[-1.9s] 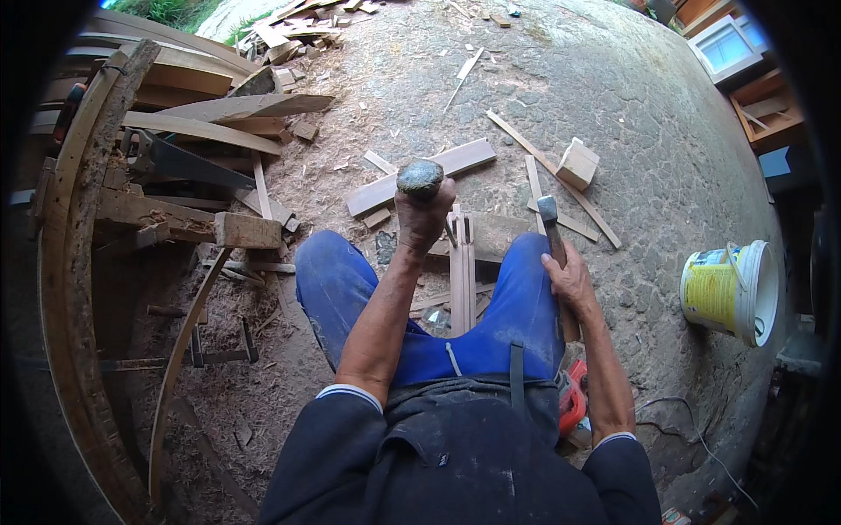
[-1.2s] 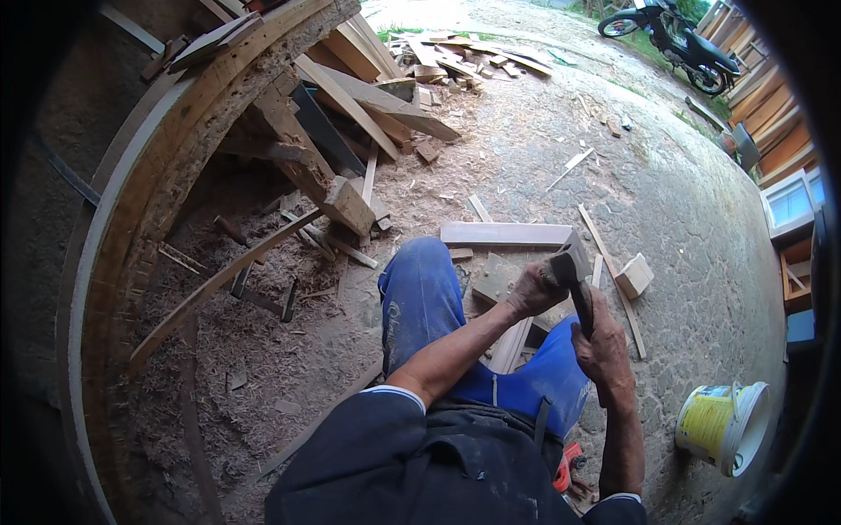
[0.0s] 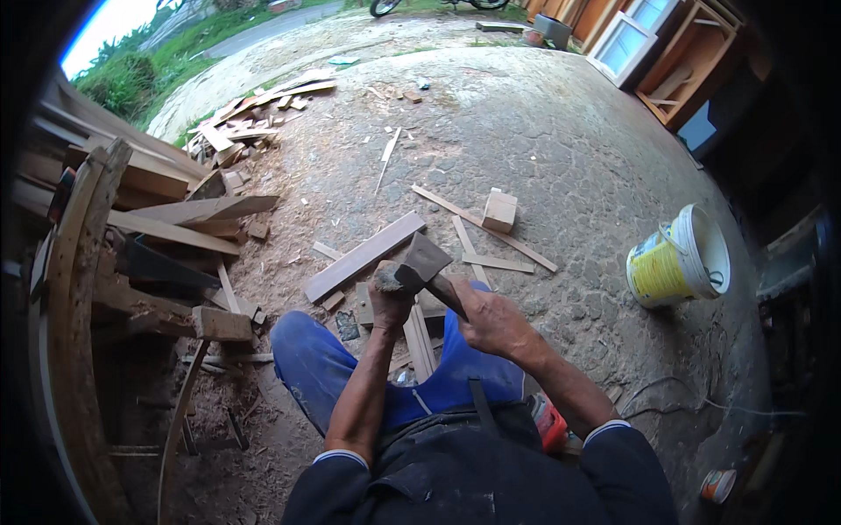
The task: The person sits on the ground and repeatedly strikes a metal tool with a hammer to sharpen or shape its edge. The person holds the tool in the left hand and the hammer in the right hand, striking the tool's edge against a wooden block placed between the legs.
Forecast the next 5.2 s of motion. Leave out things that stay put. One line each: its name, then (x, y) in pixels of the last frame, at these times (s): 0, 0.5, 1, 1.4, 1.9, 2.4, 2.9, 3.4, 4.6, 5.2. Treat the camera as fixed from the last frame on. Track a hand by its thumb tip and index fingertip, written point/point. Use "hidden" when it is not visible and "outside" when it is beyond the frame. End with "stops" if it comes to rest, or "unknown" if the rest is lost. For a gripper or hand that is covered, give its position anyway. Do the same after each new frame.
hatchet with wooden handle: (440, 282) (522, 316) (516, 324) (517, 322) (517, 322) (517, 322) (517, 322) (517, 322) (487, 314) (487, 313)
chisel with thick, frayed handle: (390, 283) (388, 282) (403, 191) (549, 323) (582, 324) (542, 325) stops
chisel with smooth, round handle: hidden hidden hidden (504, 394) (504, 394) (522, 375) (540, 356) (477, 293) (405, 244) (405, 240)
left hand: (413, 275)/(403, 268) (368, 250)/(363, 263) (431, 187)/(414, 194) (481, 342)/(505, 310) (411, 326)/(370, 304) (420, 336)/(379, 314) (426, 335)/(386, 314) (478, 306)/(501, 283) (434, 243)/(420, 237) (425, 239)/(417, 233)
right hand: (462, 322)/(458, 294) (500, 325)/(518, 317) (497, 320)/(501, 317) (508, 302)/(500, 294) (551, 334)/(557, 323) (489, 393)/(485, 388) (551, 377)/(556, 364) (504, 321)/(492, 316) (481, 328)/(493, 314) (478, 326)/(491, 311)

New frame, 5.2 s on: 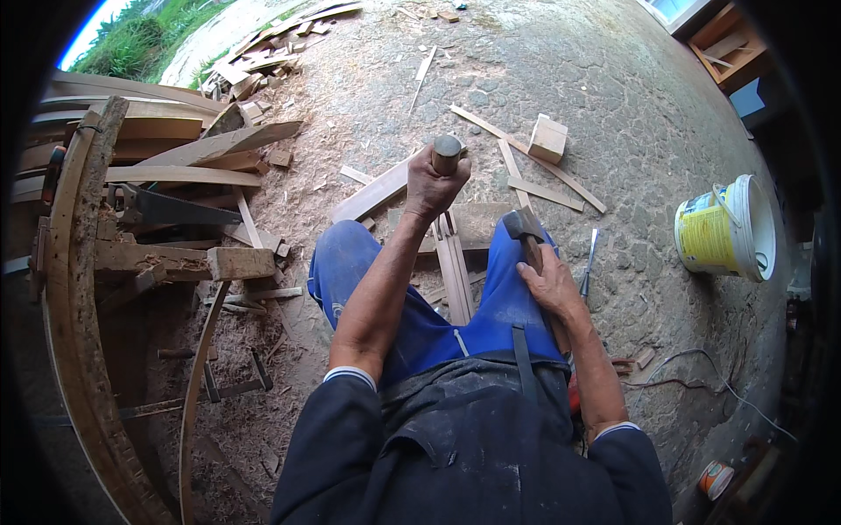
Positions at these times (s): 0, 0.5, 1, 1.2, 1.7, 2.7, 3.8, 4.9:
hatchet with wooden handle: (532, 252) (532, 250) (538, 183) (485, 174) (467, 155) (511, 180) (496, 161) (524, 188)
chisel with smooth, round handle: (444, 163) (449, 161) (451, 165) (441, 182) (437, 178) (438, 161) (433, 181) (435, 190)
left hand: (467, 163)/(458, 156) (468, 162)/(460, 153) (464, 171)/(459, 159) (466, 171)/(461, 154) (456, 177)/(447, 167) (461, 168)/(448, 170) (456, 183)/(450, 175) (455, 180)/(443, 183)
right hand: (521, 266)/(535, 249) (521, 265)/(534, 250) (532, 220)/(539, 194) (497, 197)/(499, 171) (489, 187)/(477, 147) (515, 214)/(514, 181) (508, 210)/(505, 165) (519, 217)/(519, 179)

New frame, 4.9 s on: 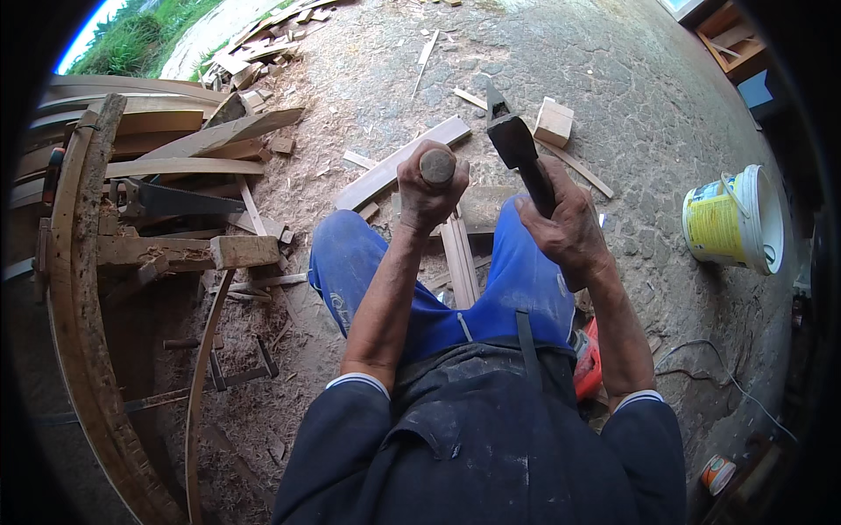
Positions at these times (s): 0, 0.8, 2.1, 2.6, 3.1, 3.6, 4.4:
hatchet with wooden handle: (528, 171) (481, 155) (513, 163) (477, 112) (463, 168) (497, 180) (529, 184)
chisel with smooth, round handle: (436, 173) hidden (432, 164) (430, 166) (438, 188) (446, 212) (453, 150)
left hand: (458, 163)/(446, 166) (443, 171)/(434, 162) (455, 167)/(447, 166) (454, 171)/(444, 176) (459, 180)/(455, 168) (468, 187)/(459, 190) (472, 152)/(465, 150)
right hand: (523, 200)/(523, 161) (499, 209)/(494, 149) (519, 212)/(522, 160) (504, 177)/(495, 133) (498, 193)/(494, 170) (511, 207)/(506, 173) (520, 214)/(523, 177)

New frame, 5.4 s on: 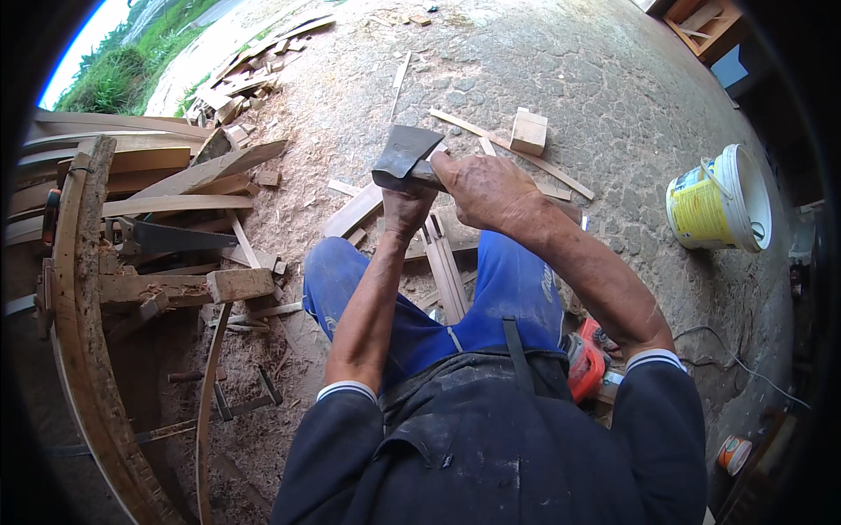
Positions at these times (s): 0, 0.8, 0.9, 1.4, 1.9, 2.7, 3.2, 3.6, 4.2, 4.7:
hatchet with wooden handle: (427, 168) (509, 167) (515, 172) (510, 192) (465, 185) (458, 181) (484, 197) (455, 187) (427, 154) (469, 192)
chisel with smooth, round handle: (410, 194) (403, 159) (402, 160) (391, 181) (389, 190) (373, 181) (388, 196) (407, 202) (412, 196) (377, 178)
left hand: (436, 186)/(431, 172) (429, 164)/(405, 141) (430, 158)/(398, 145) (419, 168)/(409, 176) (418, 179)/(408, 185) (398, 171)/(395, 181) (413, 185)/(404, 187) (428, 192)/(421, 196) (432, 194)/(425, 196) (401, 166)/(391, 169)
right hand: (459, 193)/(454, 173) (494, 201)/(490, 162) (498, 204)/(495, 166) (493, 222)/(495, 188) (471, 217)/(463, 176) (477, 211)/(466, 175) (486, 228)/(483, 194) (468, 221)/(459, 184) (456, 194)/(439, 157) (476, 222)/(470, 185)

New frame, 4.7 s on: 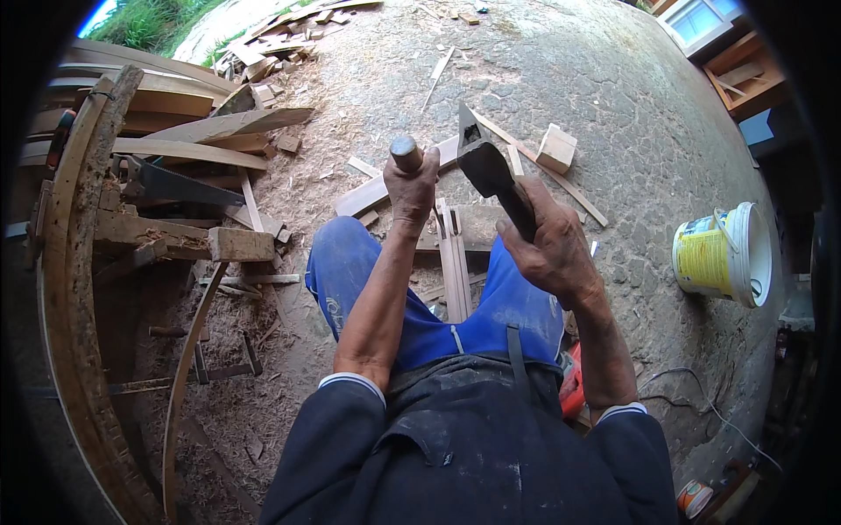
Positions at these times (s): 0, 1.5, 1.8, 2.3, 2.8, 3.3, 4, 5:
hatchet with wooden handle: (507, 194) (533, 248) (531, 222) (479, 174) (471, 162) (471, 198) (526, 202) (465, 166)
chisel with smooth, round handle: (410, 163) (458, 170) (458, 176) (448, 195) (441, 198) (447, 182) (456, 158) (439, 184)
left hand: (436, 155)/(426, 157) (480, 168)/(466, 171) (473, 179)/(467, 170) (471, 191)/(465, 177) (462, 199)/(457, 195) (468, 216)/(468, 196) (473, 161)/(462, 157) (460, 181)/(455, 179)
right hand: (508, 226)/(509, 188) (512, 273)/(522, 242) (518, 255)/(527, 216) (508, 209)/(511, 187) (499, 208)/(506, 186) (506, 232)/(502, 210) (522, 233)/(528, 204) (497, 199)/(496, 175)

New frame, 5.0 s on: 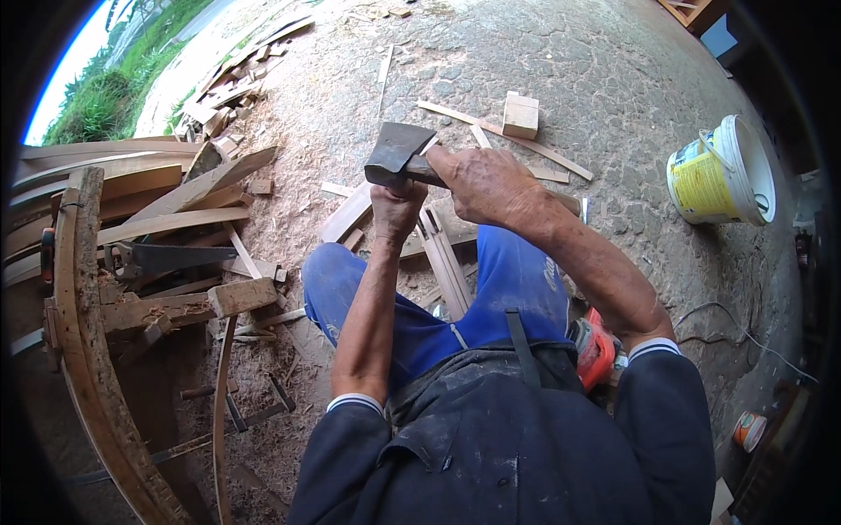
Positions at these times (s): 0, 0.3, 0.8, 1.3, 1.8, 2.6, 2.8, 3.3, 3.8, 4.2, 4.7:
hatchet with wooden handle: (420, 165) (542, 200) (555, 226) (559, 227) (563, 229) (589, 219) (574, 212) (551, 217) (479, 196) (437, 212) (437, 213)
chisel with thick, frayed handle: (585, 213) (585, 213) (584, 240) (546, 195) (343, 189) (365, 195) (361, 208) (361, 215) (390, 230) (387, 243) (391, 234)
chisel with smooth, round handle: (399, 192) (416, 209) (369, 224) (358, 261) stops
left hand: (423, 180)/(418, 180) (437, 193)/(425, 198) (387, 226)/(372, 210) (509, 238)/(518, 186) (396, 161)/(369, 158) (425, 176)/(394, 162) (418, 170)/(399, 175) (401, 186)/(395, 190) (436, 209)/(425, 206) (436, 202)/(426, 190) (445, 209)/(435, 198)
right hand: (459, 190)/(452, 166) (536, 213)/(549, 198) (573, 253)/(585, 243) (561, 171)/(548, 173) (555, 239)/(561, 234) (577, 222)/(577, 210) (558, 231)/(560, 219) (535, 241)/(536, 224) (485, 244)/(480, 186) (467, 244)/(447, 201) (464, 237)/(449, 207)

